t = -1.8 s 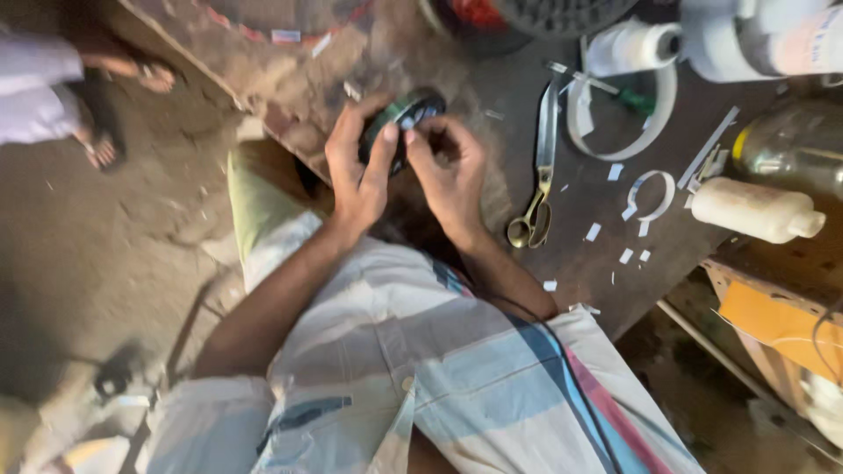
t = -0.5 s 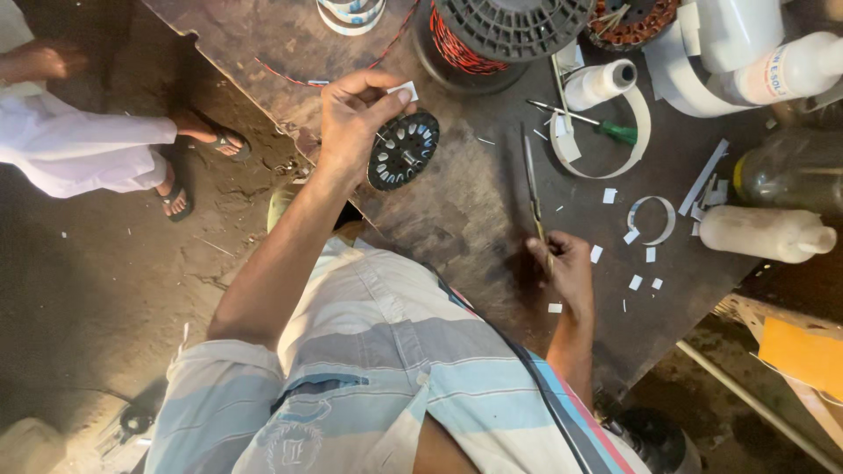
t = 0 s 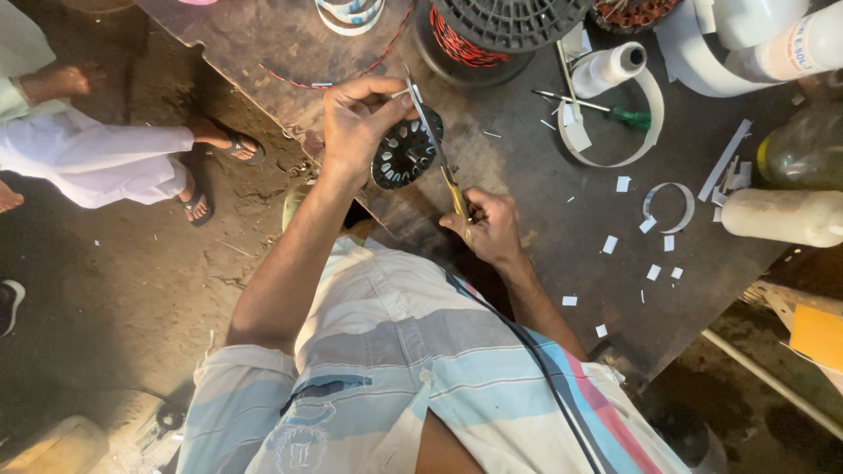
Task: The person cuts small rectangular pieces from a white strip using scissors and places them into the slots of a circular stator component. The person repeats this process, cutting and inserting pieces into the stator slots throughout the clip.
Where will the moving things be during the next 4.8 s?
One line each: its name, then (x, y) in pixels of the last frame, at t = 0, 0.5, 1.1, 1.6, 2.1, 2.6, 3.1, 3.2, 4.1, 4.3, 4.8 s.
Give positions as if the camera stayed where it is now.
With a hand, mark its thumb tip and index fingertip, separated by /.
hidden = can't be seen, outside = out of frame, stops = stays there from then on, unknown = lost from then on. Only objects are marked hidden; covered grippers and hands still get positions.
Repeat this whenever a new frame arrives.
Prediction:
large brass-handled scissors: (448, 174) (449, 173) (484, 171) (513, 180) stops
small white insulation paper piece: (411, 93) (412, 94) (412, 97) (432, 107) (432, 104) (427, 109) (430, 104) (431, 101) (426, 94) (426, 93) (432, 99)
left hand: (409, 99)/(406, 91) (408, 102)/(405, 91) (412, 98)/(418, 85) (434, 110)/(432, 93) (432, 108)/(430, 99) (428, 110)/(426, 103) (426, 105)/(422, 88) (426, 103)/(422, 89) (421, 106)/(419, 88) (419, 106)/(419, 88) (422, 99)/(423, 91)
right hand: (439, 221)/(470, 219) (440, 217)/(480, 217) (481, 209)/(496, 207) (439, 115)/(439, 97) (438, 103)/(440, 95) (435, 107)/(431, 99) (440, 103)/(439, 93) (439, 101)/(437, 91) (426, 98)/(428, 91) (428, 95)/(430, 92) (436, 113)/(438, 96)

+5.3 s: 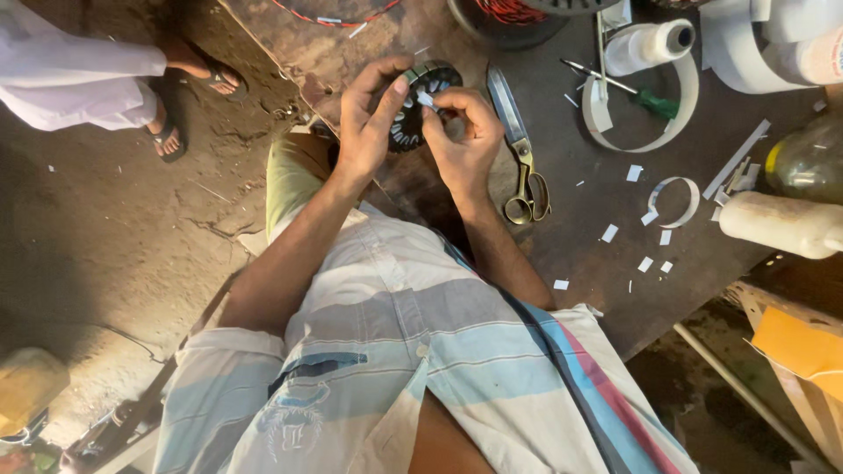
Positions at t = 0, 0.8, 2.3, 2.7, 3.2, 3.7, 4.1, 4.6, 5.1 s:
round slotted motor stator with shaft: (419, 108) (418, 106) (419, 107) (433, 122) (452, 148) (437, 98) (426, 106) stops
small white insulation paper piece: (425, 99) (428, 91) (422, 99) (452, 127) (449, 115) (447, 102) (437, 81) (459, 86) (447, 41)
left hand: (403, 84)/(410, 66) (411, 84)/(417, 70) (408, 85)/(411, 67) (437, 135)/(436, 110) (485, 205)/(487, 156) (435, 93)/(428, 87) (420, 71)/(422, 75) (454, 95)/(451, 68) (444, 42)/(441, 33)
right hand: (426, 110)/(434, 103) (425, 101)/(434, 93) (426, 101)/(431, 94) (447, 138)/(463, 126) (491, 202)/(506, 191) (445, 128)/(465, 108) (448, 93)/(453, 76) (471, 89)/(468, 89) (525, 198)/(532, 178)

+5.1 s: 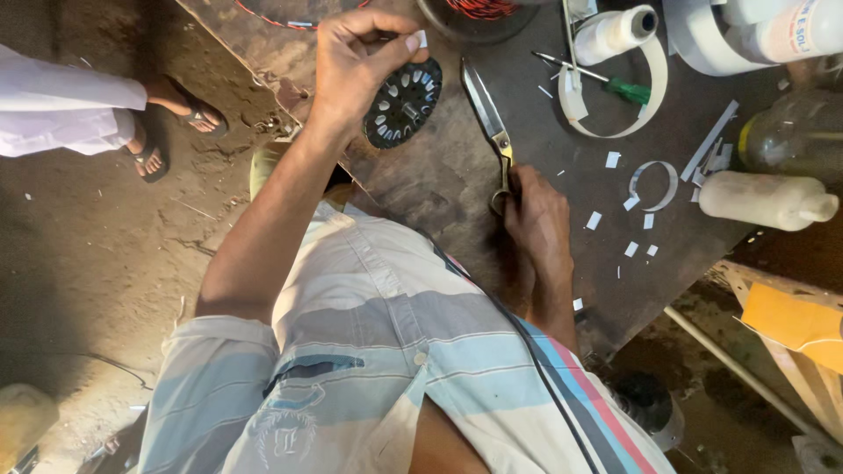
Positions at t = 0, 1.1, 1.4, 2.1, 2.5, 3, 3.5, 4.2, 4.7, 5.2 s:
large brass-handled scissors: (501, 142) (439, 135) (440, 134) (499, 128) (493, 140) stops
small white insulation paper piece: (419, 39) (407, 51) (406, 52) (418, 60) (422, 70) (407, 106) (412, 92) (417, 93) (421, 95) hidden
left hand: (416, 40)/(413, 32) (401, 52)/(401, 42) (404, 53)/(403, 43) (416, 58)/(415, 53) (415, 73)/(412, 53) (385, 81)/(389, 75) (395, 78)/(398, 74) (404, 76)/(404, 74) (406, 80)/(407, 76) (428, 100)/(393, 62)
right hand: (509, 191)/(515, 171) (417, 184)/(461, 189) (421, 179)/(466, 187) (478, 164)/(490, 139) (415, 83)/(426, 58) (411, 116)/(415, 106) (414, 100)/(419, 97) (422, 104)/(428, 93) (428, 101)/(456, 75) (448, 77)/(447, 54)

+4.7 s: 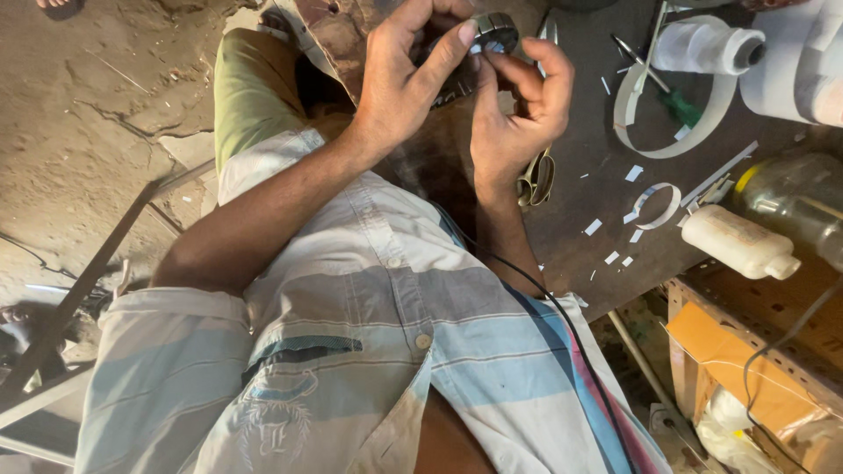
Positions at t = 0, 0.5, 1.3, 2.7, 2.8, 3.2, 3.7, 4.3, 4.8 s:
round slotted motor stator with shaft: (469, 55) (465, 50) (472, 130) (475, 56) (466, 74) stops
large brass-handled scissors: (539, 165) (539, 165) (539, 165) (539, 165) (539, 165) (537, 118) (499, 129) (486, 96) (483, 95)
small white insulation paper piece: (474, 49) hidden hidden (502, 49) (510, 61) outside outside (466, 6) (466, 9)
left hand: (468, 29)/(468, 22) (489, 66)/(465, 6) (482, 155)/(507, 125) (482, 66)/(496, 23) (491, 62)/(505, 48) outside outside (457, 8)/outside (458, 9)/outside
right hand: (479, 58)/(526, 41) (518, 41)/(522, 8) (524, 154)/(528, 136) (497, 59)/(505, 56) (513, 65)/(510, 65) (514, 182)/(534, 159) (474, 188)/(485, 169) (441, 155)/(485, 154) (441, 148)/(486, 157)

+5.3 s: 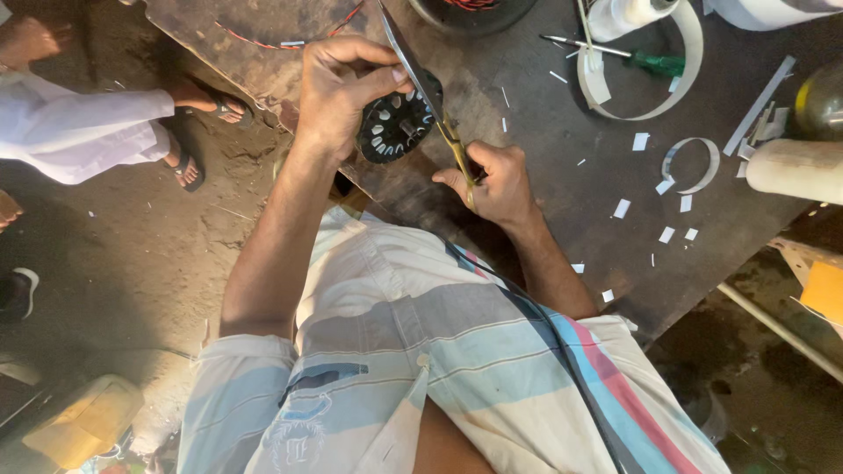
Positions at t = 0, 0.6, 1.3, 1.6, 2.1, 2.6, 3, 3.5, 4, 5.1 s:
large brass-handled scissors: (445, 129) (511, 128) (501, 147) stops
small white insulation paper piece: (404, 74) (422, 93) (437, 93) (426, 113) (418, 120) (417, 137) (425, 133) (428, 123) (430, 116) (422, 104)
left hand: (403, 72)/(401, 62) (418, 92)/(418, 88) (387, 75)/(387, 43) (380, 91)/(388, 77) (370, 118)/(386, 93) (390, 110)/(396, 95) (383, 120)/(389, 99) (386, 120)/(392, 100) (391, 112)/(393, 92) (401, 111)/(401, 91)
right hand: (433, 180)/(481, 176) (505, 177)/(515, 151) (438, 110)/(447, 93) (430, 122)/(435, 113) (425, 132)/(426, 115) (427, 143)/(426, 132) (440, 137)/(434, 131) (433, 126)/(433, 119) (436, 119)/(434, 110) (425, 112)/(429, 108)

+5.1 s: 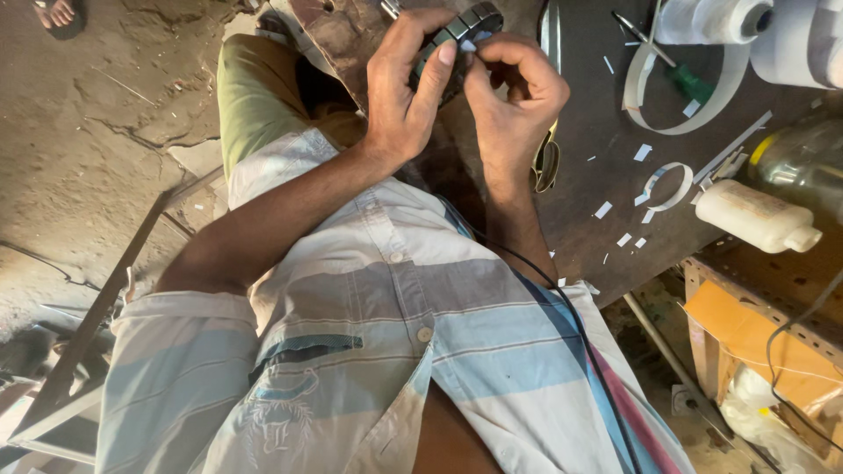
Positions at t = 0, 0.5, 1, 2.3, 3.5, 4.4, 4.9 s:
round slotted motor stator with shaft: (457, 49) (461, 42) (460, 41) (480, 122) (452, 55) (437, 16) outside
small white insulation paper piece: (469, 46) (472, 52) (469, 53) hidden hidden (491, 102) (457, 100)
left hand: (451, 48)/(453, 21) (452, 53)/(447, 17) (453, 56)/(451, 22) (487, 148)/(495, 114) (450, 31)/outside outside (465, 115)/(475, 82)
right hand: (468, 57)/(477, 53) (475, 65)/(516, 37) (468, 63)/(533, 20) (532, 126)/(532, 103) (500, 31)/(510, 12) (498, 114)/(505, 109) (452, 113)/(458, 105)

